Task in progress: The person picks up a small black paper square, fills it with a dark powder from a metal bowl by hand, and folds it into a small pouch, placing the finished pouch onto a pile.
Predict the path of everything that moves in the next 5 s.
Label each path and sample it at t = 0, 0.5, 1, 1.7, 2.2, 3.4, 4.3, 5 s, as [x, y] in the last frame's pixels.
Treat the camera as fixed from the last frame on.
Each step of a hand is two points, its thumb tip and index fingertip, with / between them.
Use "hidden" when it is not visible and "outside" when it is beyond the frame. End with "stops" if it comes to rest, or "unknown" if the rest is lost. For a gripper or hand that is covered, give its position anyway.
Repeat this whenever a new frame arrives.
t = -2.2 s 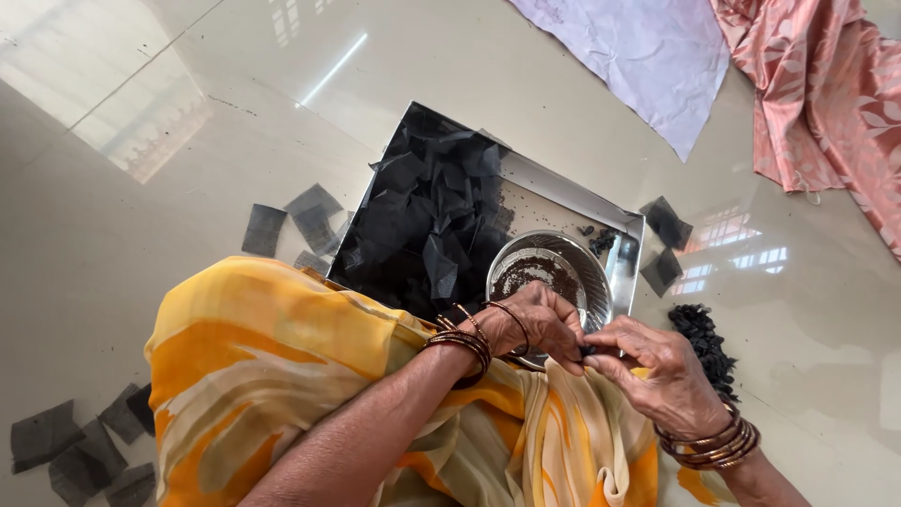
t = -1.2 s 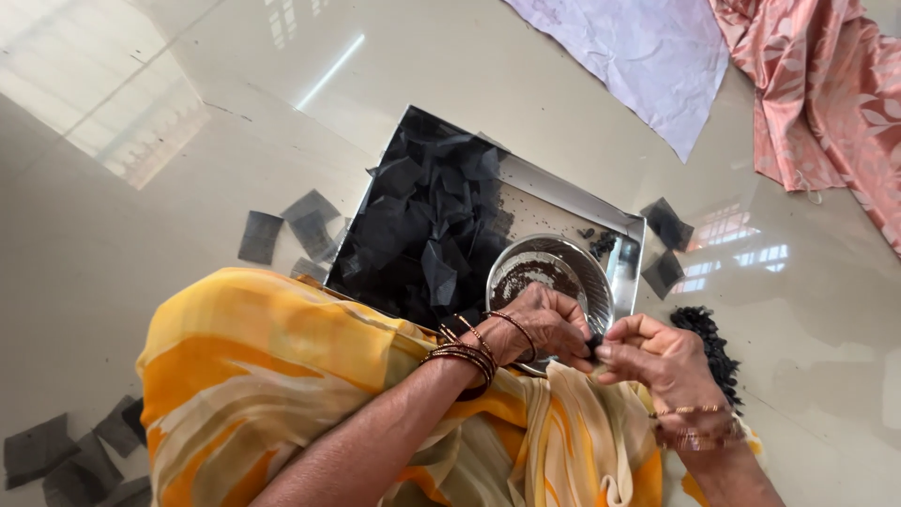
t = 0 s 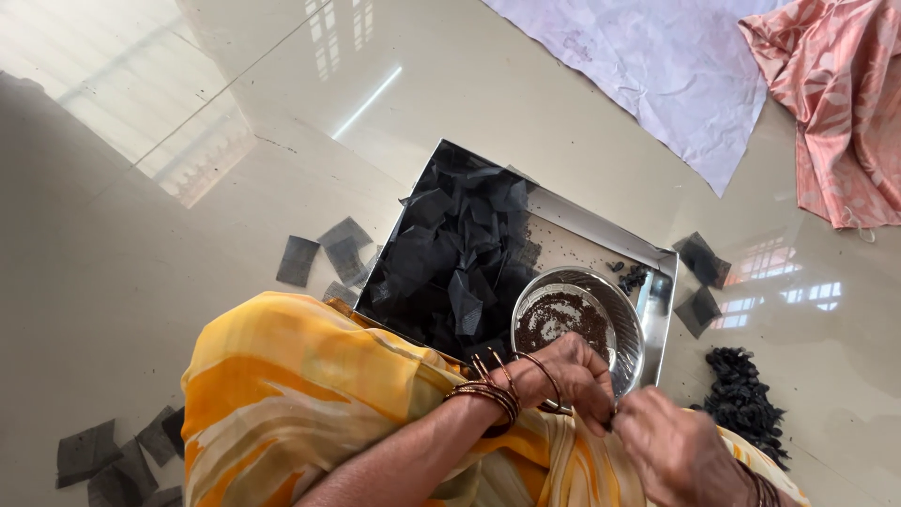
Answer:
left hand: [608, 415]/[608, 410] [610, 397]/[612, 393] [600, 406]/[603, 401] [599, 407]/[597, 406] [601, 399]/[592, 393] [612, 429]/[610, 423] [612, 418]/[613, 419] [617, 460]/[625, 446]
right hand: [631, 434]/[623, 418] [632, 393]/[631, 393] [642, 451]/[620, 402] [629, 402]/[612, 404] [631, 447]/[615, 392] [629, 442]/[621, 449] [633, 433]/[627, 404] [637, 439]/[627, 449]

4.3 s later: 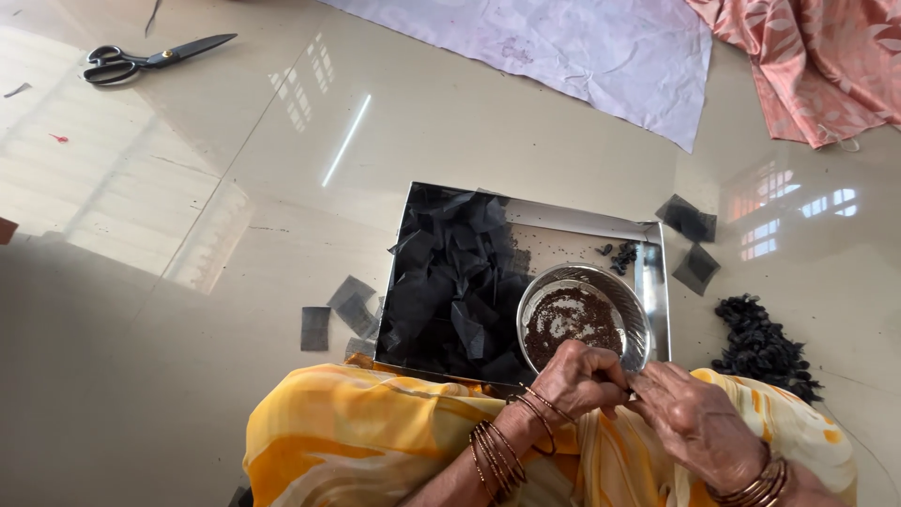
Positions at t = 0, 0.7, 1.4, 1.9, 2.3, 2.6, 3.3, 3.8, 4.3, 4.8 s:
small black paper square: [629, 396] [637, 402] [645, 408] [645, 407] [646, 407] [642, 403] [632, 396] [642, 397] [637, 419] [629, 398]
left hand: [622, 393]/[623, 393] [634, 433]/[638, 417] [641, 410]/[641, 409] [632, 411]/[637, 401] [638, 410]/[640, 413] [631, 414]/[647, 401] [627, 384]/[626, 391] [635, 404]/[634, 402] [628, 420]/[627, 414] [622, 401]/[620, 398]
right hand: [648, 401]/[635, 375] [662, 403]/[654, 415] [659, 414]/[657, 418] [670, 397]/[658, 419] [675, 428]/[652, 396] [671, 404]/[665, 417] [645, 415]/[635, 383] [659, 401]/[657, 397] [646, 426]/[654, 420] [642, 397]/[637, 406]

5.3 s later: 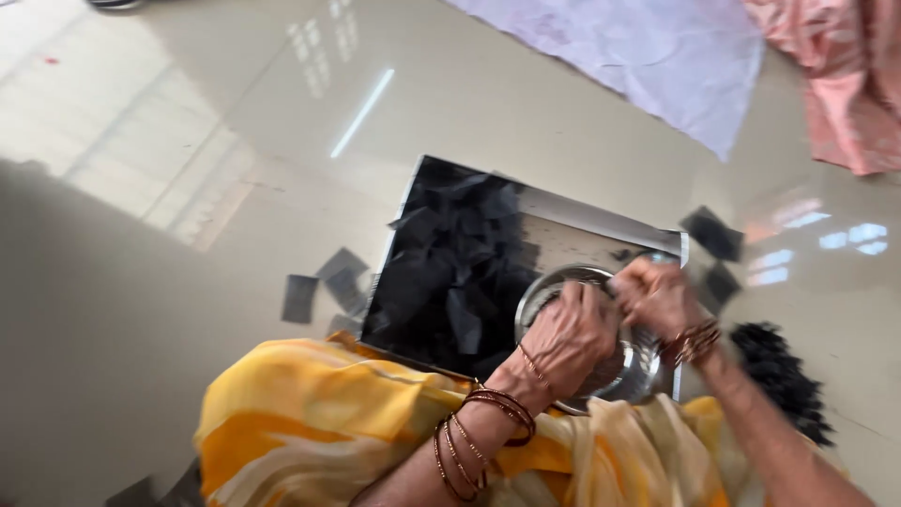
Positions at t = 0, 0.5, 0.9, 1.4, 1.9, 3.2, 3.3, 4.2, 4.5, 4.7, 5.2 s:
small black paper square: [465, 320] [508, 320] [544, 320] [592, 334] [571, 314] [586, 346] [578, 344] [592, 338] [584, 335] [574, 331] [568, 340]
left hand: [585, 330]/[591, 305] [479, 306]/[470, 277] [535, 300]/[518, 288] [544, 287]/[510, 266] [552, 305]/[549, 296] [564, 338]/[568, 333] [563, 340]/[566, 334] [567, 343]/[566, 317] [567, 334]/[569, 332] [560, 315]/[561, 317] [560, 326]/[555, 328]
right hand: [615, 280]/[616, 286] [638, 246]/[669, 246] [555, 325]/[542, 317] [591, 326]/[585, 326] [561, 352]/[564, 328] [620, 334]/[607, 337] [597, 343]/[590, 336] [612, 333]/[613, 327] [599, 332]/[595, 322] [564, 377]/[561, 354] [572, 355]/[576, 359]

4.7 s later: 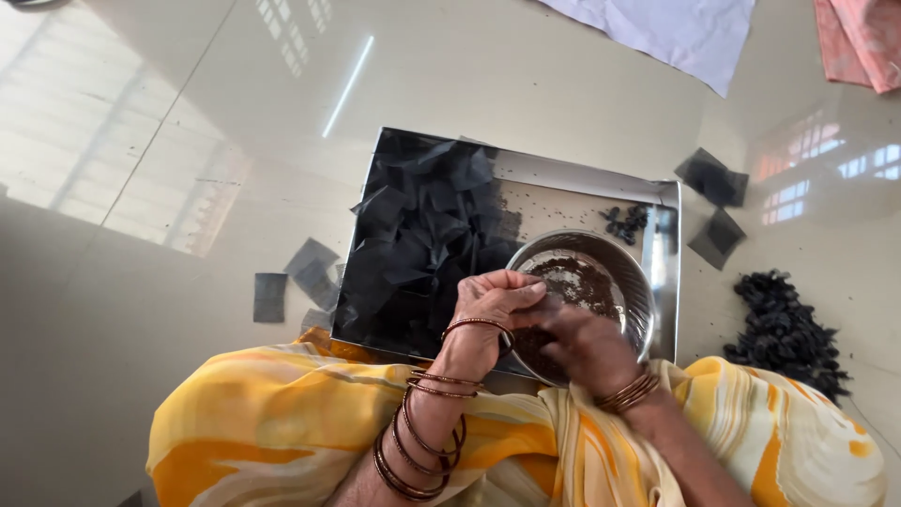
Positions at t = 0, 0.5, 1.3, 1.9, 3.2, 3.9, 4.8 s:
small black paper square: [546, 304] [544, 315] [559, 322] [558, 320] [558, 324] [558, 332] [563, 319]
left hand: [536, 285]/[537, 287] [538, 297]/[533, 299] [544, 314]/[556, 312] [543, 320]/[544, 316] [543, 312]/[543, 312] [545, 320]/[545, 317] [552, 322]/[551, 311]
right hand: [547, 348]/[543, 324] [556, 325]/[560, 328] [582, 313]/[569, 303] [574, 314]/[573, 314] [582, 315]/[572, 309] [578, 322]/[567, 317] [586, 324]/[574, 308]

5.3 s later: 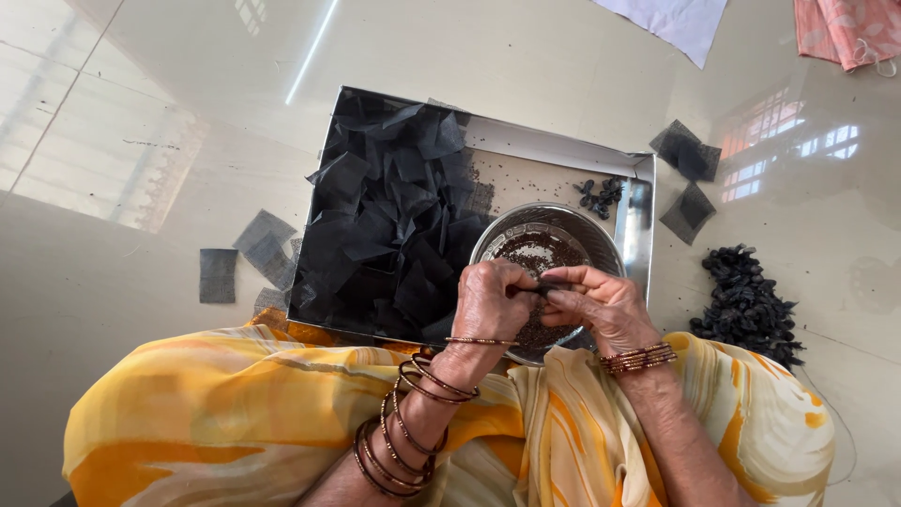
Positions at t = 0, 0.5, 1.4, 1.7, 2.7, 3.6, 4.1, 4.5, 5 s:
small black paper square: [546, 290] [542, 293] [547, 296] [546, 297] [548, 297] [547, 295] [548, 299] [549, 303] [559, 310]
left hand: [530, 295]/[532, 283] [526, 293]/[532, 272] [529, 287]/[532, 285] [524, 284]/[532, 280] [535, 313]/[544, 290] [546, 301]/[539, 294] [536, 290]/[529, 306] [546, 286]/[546, 292] [541, 290]/[539, 296]
right hand: [559, 294]/[550, 278] [557, 294]/[554, 285] [571, 296]/[560, 289] [579, 295]/[564, 285] [562, 305]/[560, 292] [556, 305]/[546, 291] [538, 320]/[535, 309] [555, 305]/[548, 294] [564, 327]/[552, 291]

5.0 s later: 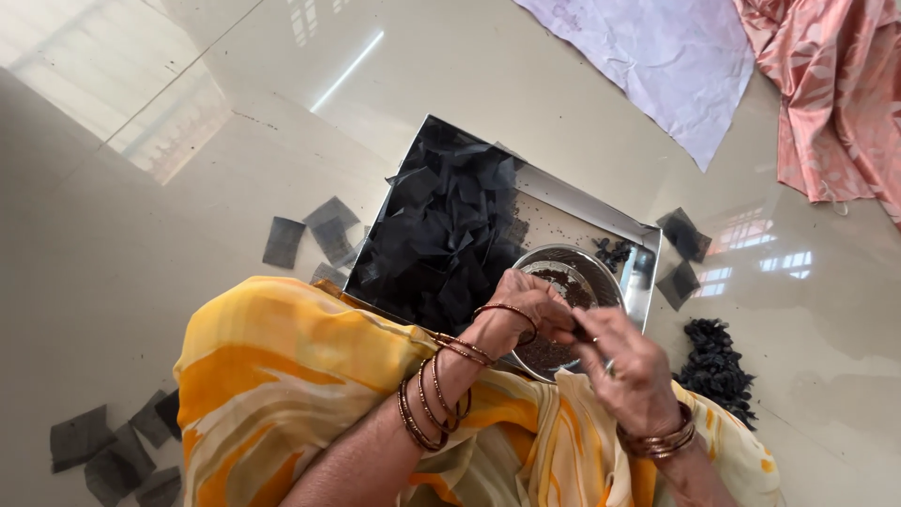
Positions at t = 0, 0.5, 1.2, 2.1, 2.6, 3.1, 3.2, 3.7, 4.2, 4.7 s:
small black paper square: [577, 331] [580, 346] [590, 365] [593, 372] [595, 375] [587, 374] [577, 376] [577, 389] hidden hidden
left hand: [564, 313]/[561, 317] [574, 345]/[576, 340] [582, 367]/[582, 366] [592, 387]/[595, 373] [587, 373]/[586, 373] [579, 381]/[579, 384] [567, 376]/[572, 376] [573, 394]/[572, 391] [561, 380]/[562, 389] [454, 298]/[455, 281]
right hand: [578, 347]/[575, 314] [581, 348]/[576, 356] [602, 373]/[592, 357] [606, 369]/[597, 386] [610, 393]/[602, 374] [595, 384]/[588, 362] [600, 411]/[591, 369] [582, 399]/[580, 403] [568, 339]/[559, 362] [627, 257]/[630, 264]

